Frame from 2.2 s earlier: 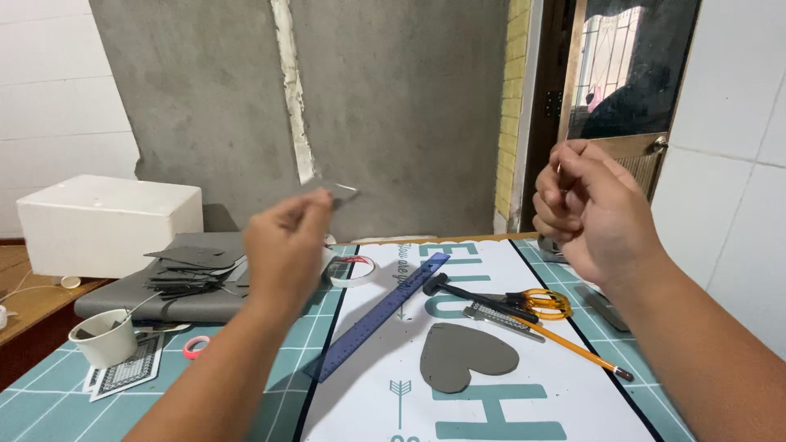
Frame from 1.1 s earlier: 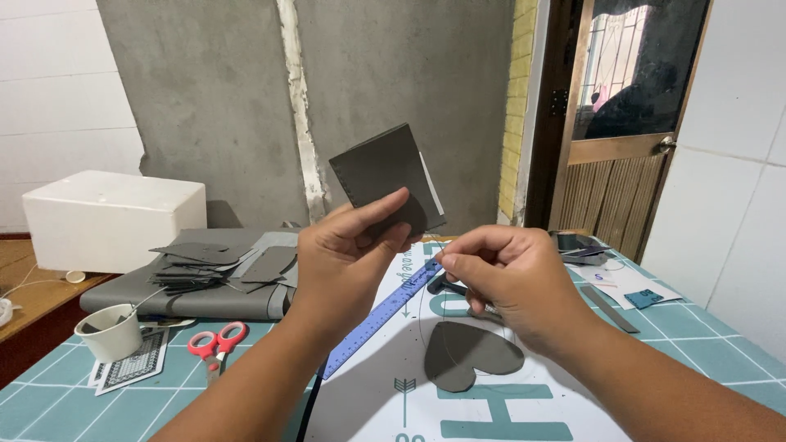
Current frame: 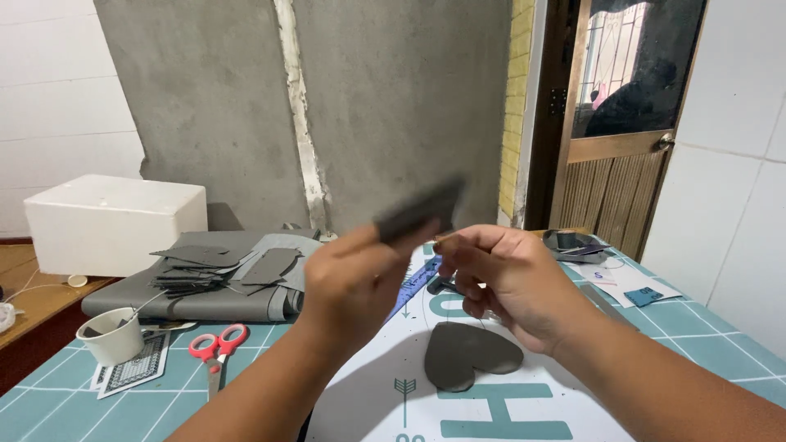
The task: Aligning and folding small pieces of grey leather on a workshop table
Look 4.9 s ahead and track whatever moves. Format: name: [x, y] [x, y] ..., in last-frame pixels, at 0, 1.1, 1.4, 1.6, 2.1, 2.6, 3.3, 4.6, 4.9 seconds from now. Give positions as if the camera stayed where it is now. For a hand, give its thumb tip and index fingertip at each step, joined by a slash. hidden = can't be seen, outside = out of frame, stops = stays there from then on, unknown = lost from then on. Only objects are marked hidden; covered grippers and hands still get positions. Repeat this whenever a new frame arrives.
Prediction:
grey leather piece with white strip: [420, 211] [390, 192] [391, 196] [391, 197] [393, 199] [396, 202] [402, 206] [285, 177] [311, 184]
sewing needle with thread: [440, 239] [513, 194] [545, 170] [558, 168] [617, 172] [624, 177] [620, 182] [430, 290] [437, 261]
left hand: [409, 242]/[420, 245] [412, 244]/[402, 204] [411, 248]/[401, 205] [407, 248]/[404, 207] [407, 249]/[405, 209] [409, 253]/[408, 212] [414, 256]/[413, 215] [247, 192]/[280, 184] [267, 184]/[295, 200]
right hand: [444, 246]/[436, 255] [527, 187]/[526, 190] [568, 167]/[567, 168] [582, 163]/[584, 167] [633, 177]/[637, 174] [637, 177]/[646, 179] [633, 183]/[640, 182] [441, 305]/[439, 321] [446, 266]/[440, 277]

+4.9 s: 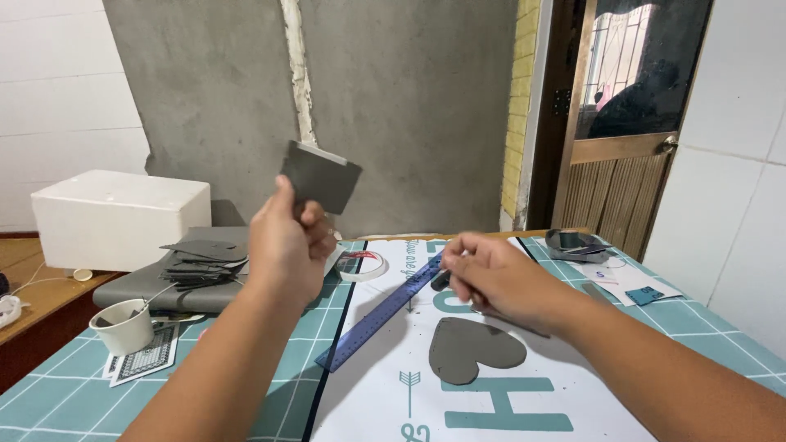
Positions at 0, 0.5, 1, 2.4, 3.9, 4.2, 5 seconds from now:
grey leather piece with white strip: [319, 179] [436, 260] [444, 269] [434, 274] [439, 276] [439, 274] [437, 217]
sewing needle with thread: [442, 257] [443, 245] [442, 243] [483, 216] [449, 239] stops
left hand: [276, 179]/[303, 195] [417, 232]/[408, 259] [422, 235]/[406, 226] [416, 241]/[428, 239] [428, 240]/[434, 227] [429, 240]/[431, 228] [420, 239]/[430, 223]
right hand: [450, 262]/[445, 273] [445, 251]/[445, 256] [450, 248]/[447, 252] [495, 216]/[477, 214] [458, 250]/[461, 273] [457, 251]/[462, 271] [456, 247]/[454, 266]

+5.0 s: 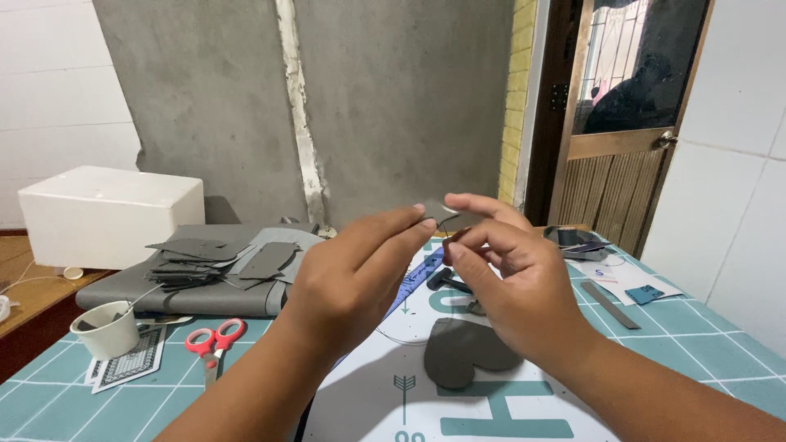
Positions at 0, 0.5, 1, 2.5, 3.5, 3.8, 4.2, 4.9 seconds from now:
grey leather piece with white strip: [432, 217] [399, 175] [378, 158] [428, 260] [418, 336] [418, 331] [416, 279] [419, 276]
sewing needle with thread: [445, 235] [439, 241] [443, 235] [439, 254] [443, 274] [444, 260] [479, 219] [439, 247]
left hand: [414, 242]/[425, 225] [419, 235]/[422, 224] [400, 218]/[400, 202] [413, 249]/[421, 246] [431, 285]/[435, 291] [426, 279]/[433, 282] [409, 237]/[415, 237] [416, 244]/[424, 237]
right hand: [452, 249]/[451, 268] [446, 250]/[439, 255] [452, 245]/[453, 237] [456, 253]/[450, 250] [446, 280]/[457, 277] [450, 264]/[443, 258] [486, 216]/[471, 221] [442, 256]/[437, 287]

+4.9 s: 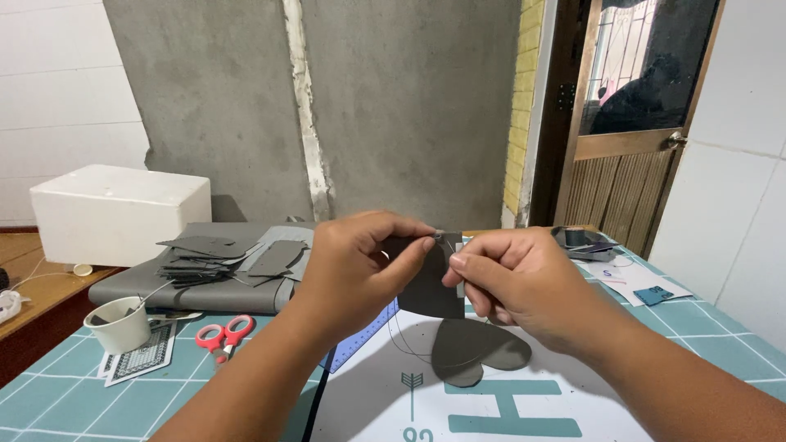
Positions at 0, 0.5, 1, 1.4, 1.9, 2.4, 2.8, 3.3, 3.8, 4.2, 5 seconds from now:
grey leather piece with white strip: [430, 275] [430, 274] [430, 266] [438, 247] [442, 279] [459, 293] [453, 294] [441, 279] [437, 278] [435, 291] [428, 292]
sewing needle with thread: [450, 246] [452, 245] [453, 247] [455, 245] [486, 221] [469, 242] [474, 237] [542, 179] [611, 162] [628, 173] [635, 178]
left hand: [428, 242]/[435, 236] [432, 246]/[440, 239] [433, 250]/[436, 244] [428, 240]/[436, 237] [432, 250]/[436, 238] [431, 245]/[454, 240] [424, 262]/[444, 246] [413, 241]/[435, 234] [409, 240]/[433, 236] [426, 260]/[436, 248] [422, 253]/[433, 252]
right hand: [452, 255]/[447, 286] [452, 254]/[447, 283] [452, 256]/[450, 284] [451, 257]/[457, 286] [498, 217]/[485, 222] [471, 242]/[462, 241] [489, 238]/[484, 238] [563, 176]/[556, 180] [630, 162]/[625, 164] [647, 179]/[647, 175] [655, 182]/[647, 176]

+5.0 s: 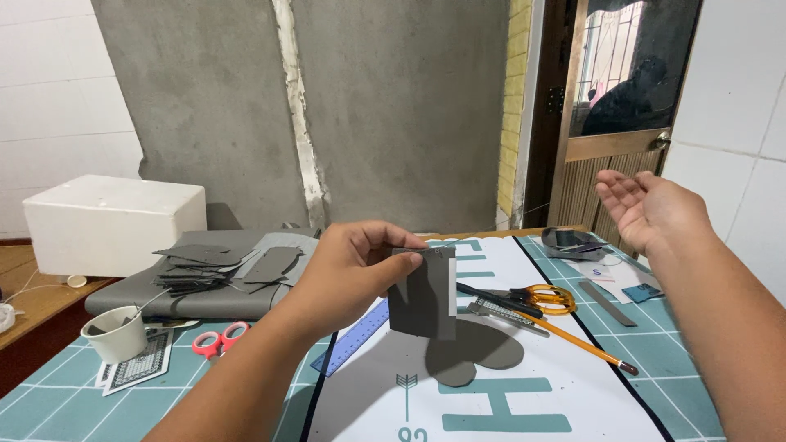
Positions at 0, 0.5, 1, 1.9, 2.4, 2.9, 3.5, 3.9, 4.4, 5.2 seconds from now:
grey leather piece with white strip: [422, 293] [421, 300] [417, 320] [430, 296] [370, 237] [352, 178] [383, 187] [384, 187] [394, 197] [404, 213]
sewing needle with thread: [624, 178] [627, 179] [631, 180] [629, 187] [645, 160] [586, 175] [440, 240] [439, 241] [440, 244] [444, 252]
left hand: [416, 256]/[427, 254] [418, 257]/[425, 259] [425, 275]/[431, 276] [423, 272]/[432, 260] [365, 236]/[380, 228] [366, 213]/[353, 179] [396, 229]/[397, 200] [397, 228]/[398, 199] [401, 235]/[405, 212] [412, 247]/[421, 239]
right hand: [643, 181]/[635, 176] [646, 182]/[638, 179] [651, 185]/[643, 181] [644, 183]/[638, 183] [642, 162]/[649, 158] [585, 158]/[587, 168] [448, 244]/[445, 248] [447, 252]/[442, 254] [447, 254]/[438, 253] [444, 254]/[433, 236]

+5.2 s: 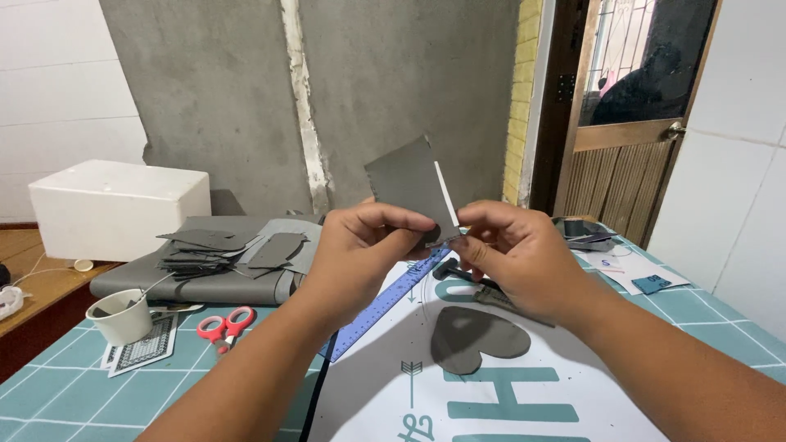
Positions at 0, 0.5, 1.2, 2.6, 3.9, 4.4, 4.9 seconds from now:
grey leather piece with white strip: [411, 196] [389, 182] [377, 180] [385, 187] [317, 173] [411, 237] [426, 245]
sewing needle with thread: [452, 237] [471, 218] [619, 152] [641, 175] [466, 240] [468, 221] [447, 236]
left hand: [419, 231]/[428, 223] [410, 223]/[411, 196] [401, 221]/[410, 191] [409, 236]/[418, 202] [287, 175]/[344, 176] [414, 224]/[396, 255] [426, 234]/[424, 259]
right hand: [452, 239]/[441, 220] [480, 214]/[476, 212] [637, 154]/[625, 154] [653, 179]/[648, 171] [473, 241]/[470, 255] [474, 214]/[469, 217] [448, 238]/[439, 233]

